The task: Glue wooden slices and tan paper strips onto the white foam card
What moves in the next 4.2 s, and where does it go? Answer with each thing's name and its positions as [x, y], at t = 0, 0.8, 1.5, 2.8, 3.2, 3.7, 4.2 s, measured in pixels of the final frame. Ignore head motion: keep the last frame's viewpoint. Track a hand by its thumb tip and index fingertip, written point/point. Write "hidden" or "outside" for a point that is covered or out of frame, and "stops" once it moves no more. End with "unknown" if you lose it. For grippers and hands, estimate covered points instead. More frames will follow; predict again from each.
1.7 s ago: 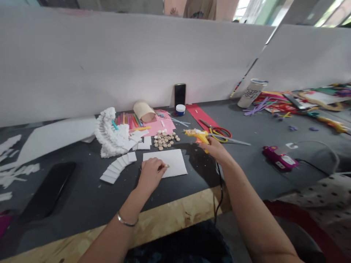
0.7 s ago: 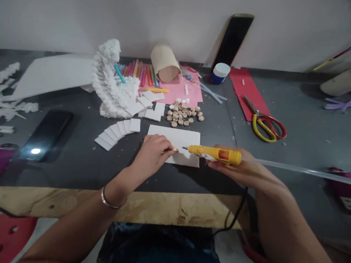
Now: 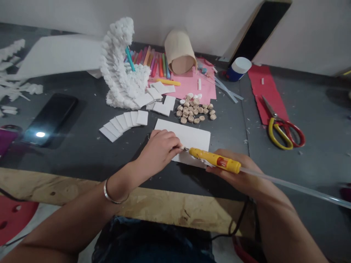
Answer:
yellow hot glue gun: [218, 161] [221, 161] [248, 129] [241, 134] stops
small wooden slice: [182, 148] [183, 148] [183, 147] [185, 142] [190, 145] [190, 150] [189, 153]
left hand: [182, 148]/[178, 151] [183, 148]/[179, 151] [183, 148]/[181, 150] [188, 144]/[182, 139] [194, 150]/[190, 149] [194, 155]/[187, 152] [192, 157]/[187, 156]
right hand: [207, 169]/[210, 166] [211, 168]/[219, 167] [238, 134]/[237, 141] [190, 147]/[183, 152] [195, 147]/[189, 155] [195, 152]/[190, 161] [193, 154]/[189, 162]

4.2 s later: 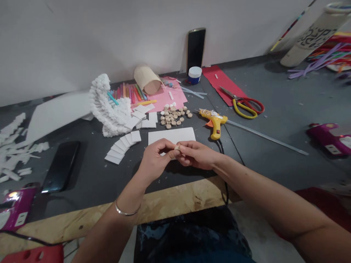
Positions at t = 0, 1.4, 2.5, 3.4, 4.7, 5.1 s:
small wooden slice: [177, 148] [176, 153] [176, 152] [176, 143] [159, 132] hidden
left hand: [180, 150]/[178, 151] [176, 154]/[177, 158] [177, 153]/[178, 155] [175, 148]/[179, 138] [165, 134]/[157, 130] [172, 113]/[172, 120]
right hand: [178, 147]/[180, 155] [176, 155]/[180, 160] [176, 153]/[181, 158] [178, 144]/[177, 146] [171, 149]/[166, 150] [173, 152]/[173, 156]

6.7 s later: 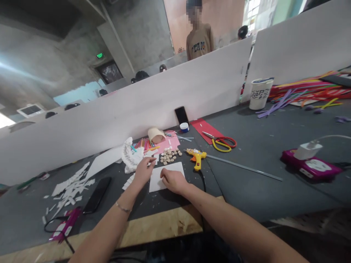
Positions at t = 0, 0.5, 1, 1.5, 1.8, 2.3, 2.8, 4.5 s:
curled bundle of tan paper: [156, 135] [156, 134] [155, 132] [149, 129] [160, 159] [167, 179] [174, 184] [170, 182]
tan paper sheet: hidden hidden hidden hidden hidden [149, 173] [156, 184] [157, 182]
left hand: [154, 161]/[156, 159] [160, 138]/[156, 130] [160, 137]/[156, 131] [141, 134]/[146, 132] [154, 164]/[156, 160] [144, 173]/[145, 171] [140, 181]/[144, 176] [146, 177]/[151, 173]
right hand: [164, 178]/[162, 176] [165, 182]/[160, 178] [162, 181]/[163, 184] [162, 175]/[163, 180] [163, 160]/[161, 162] [177, 176]/[172, 181] [189, 174]/[182, 180] [182, 170]/[173, 179]

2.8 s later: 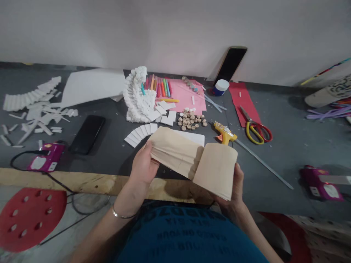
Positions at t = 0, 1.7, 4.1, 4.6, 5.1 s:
curled bundle of tan paper: [216, 170] [222, 174] [181, 78] [187, 85] [187, 85]
tan paper sheet: [174, 151] [185, 156] [105, 173] [171, 163] [174, 172]
left hand: [152, 140]/[158, 136] [170, 144]/[175, 139] [84, 169]/[89, 158] [151, 149]/[164, 145] [153, 156]/[170, 152]
right hand: [235, 163]/[213, 161] [247, 166]/[217, 165] [180, 90]/[192, 66] [178, 151]/[178, 151] [177, 157]/[180, 158]

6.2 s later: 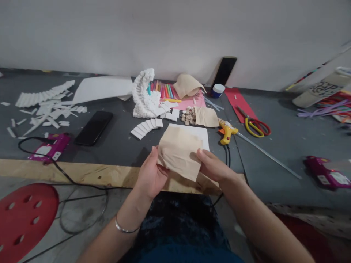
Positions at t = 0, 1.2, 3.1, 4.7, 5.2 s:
tan paper sheet: [180, 152] [191, 141] [192, 143] [191, 128] [187, 126]
red and yellow scissors: [253, 124] [253, 124] [253, 124] [274, 124] [255, 146]
left hand: [156, 146]/[166, 140] [177, 134]/[181, 134] [184, 139]/[181, 131] [190, 126]/[189, 126] [187, 124]/[187, 125]

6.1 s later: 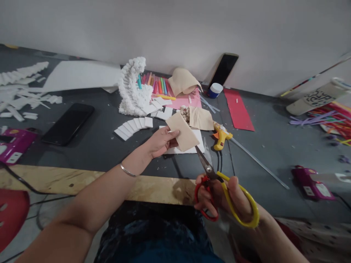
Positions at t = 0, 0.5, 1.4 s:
tan paper sheet: [183, 132] [187, 138] [188, 141]
left hand: [182, 130]/[182, 130] [185, 137]/[185, 135] [187, 140]/[188, 137]
right hand: [235, 176]/[199, 190] [233, 176]/[196, 191] [227, 175]/[199, 190]

